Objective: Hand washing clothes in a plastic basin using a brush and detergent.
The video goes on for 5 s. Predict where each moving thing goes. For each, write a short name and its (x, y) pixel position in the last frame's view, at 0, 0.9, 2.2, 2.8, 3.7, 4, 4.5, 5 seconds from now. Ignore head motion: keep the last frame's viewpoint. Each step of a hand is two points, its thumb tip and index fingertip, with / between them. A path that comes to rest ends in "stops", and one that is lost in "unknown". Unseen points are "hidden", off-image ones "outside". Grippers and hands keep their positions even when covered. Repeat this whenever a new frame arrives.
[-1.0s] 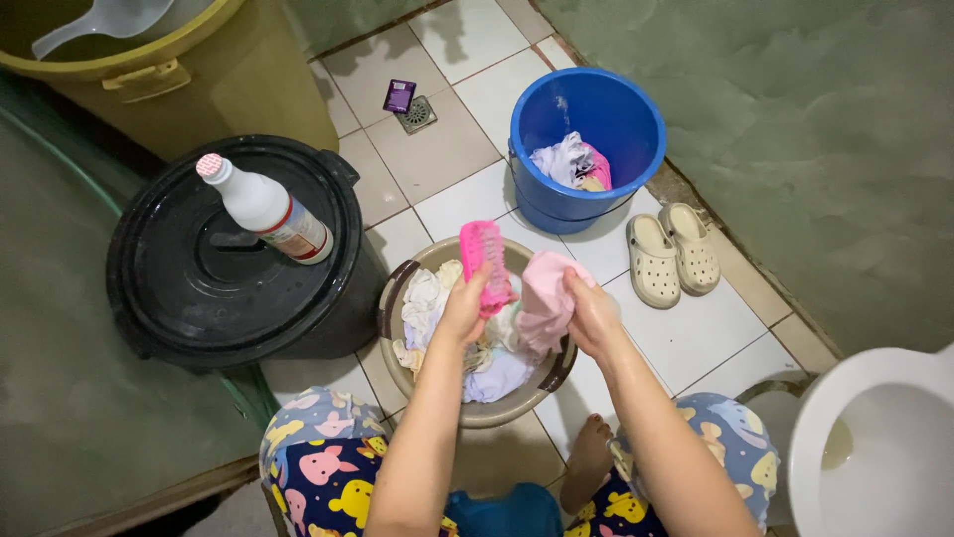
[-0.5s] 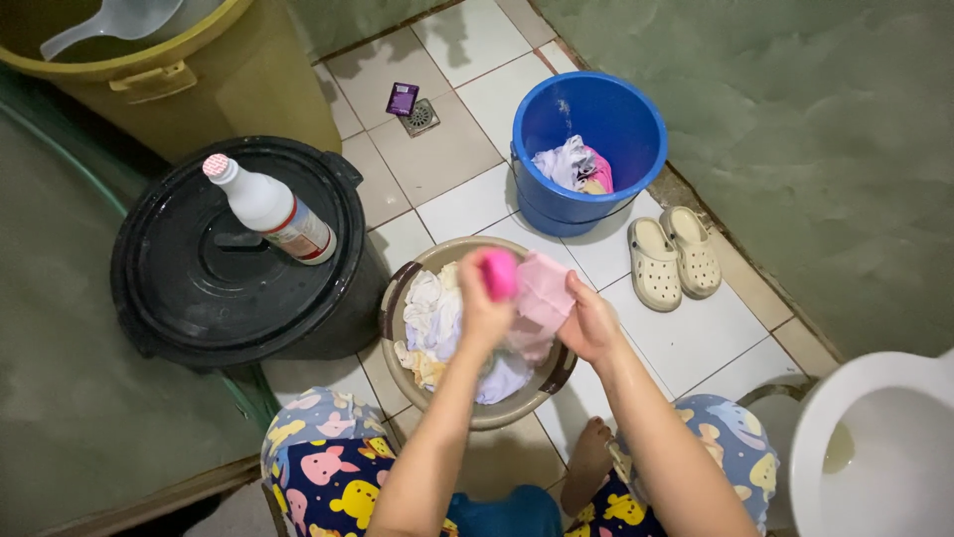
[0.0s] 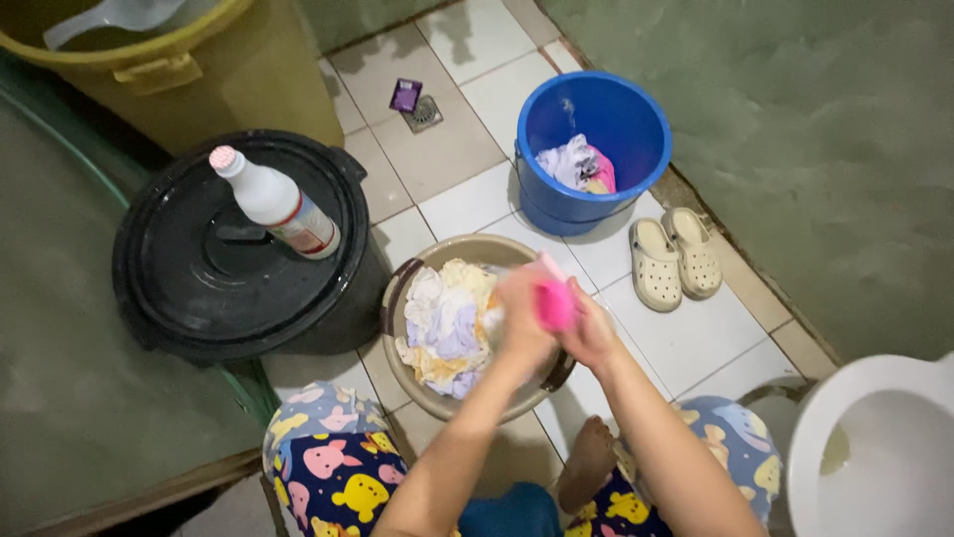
bright pink scrub brush: (555, 304) (561, 311) (552, 323) (557, 326) (513, 291) (499, 280) stops
light pink garment: (549, 274) (552, 273) (559, 356) (539, 294) (521, 314) (533, 345) (540, 307) (528, 328)
left hand: (564, 323)/(535, 277) (568, 318)/(560, 285) (561, 330)/(547, 297) (536, 330)/(549, 299) (483, 285)/(483, 258) (522, 270)/(544, 302) (587, 305)/(575, 285) (598, 304)/(578, 317)
right hand: (574, 280)/(540, 268) (578, 274)/(540, 270) (562, 285)/(537, 293) (562, 281)/(525, 283) (557, 275)/(533, 298) (537, 298)/(533, 310) (560, 282)/(543, 286) (551, 279)/(535, 287)

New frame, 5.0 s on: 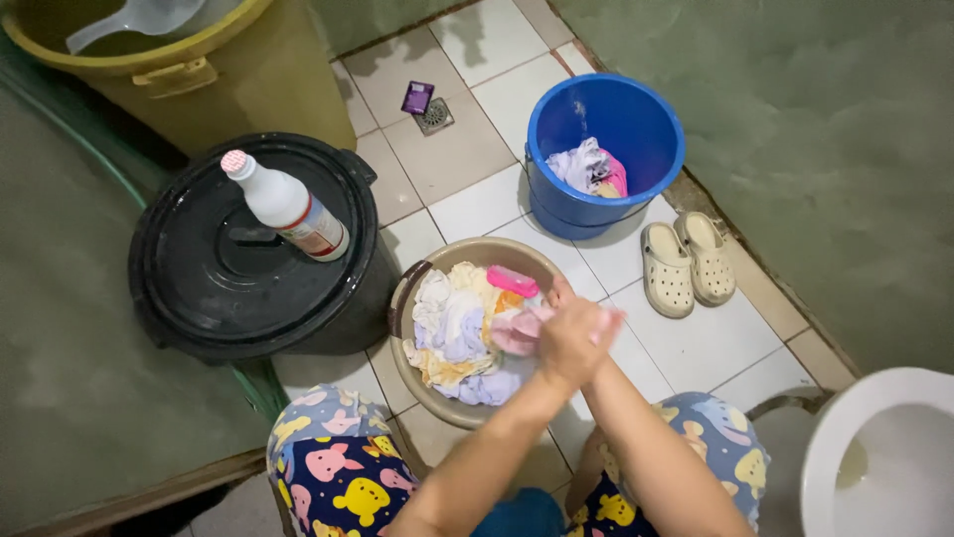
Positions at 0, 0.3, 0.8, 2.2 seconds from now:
light pink garment: (534, 328) (550, 318) (527, 318) (501, 290)
left hand: (605, 305)/(585, 318) (560, 270)/(551, 281) (486, 258)/(488, 267) (420, 223)/(383, 206)
right hand: (558, 279)/(542, 287) (549, 287)/(538, 291) (562, 275)/(535, 277) (513, 268)/(486, 261)

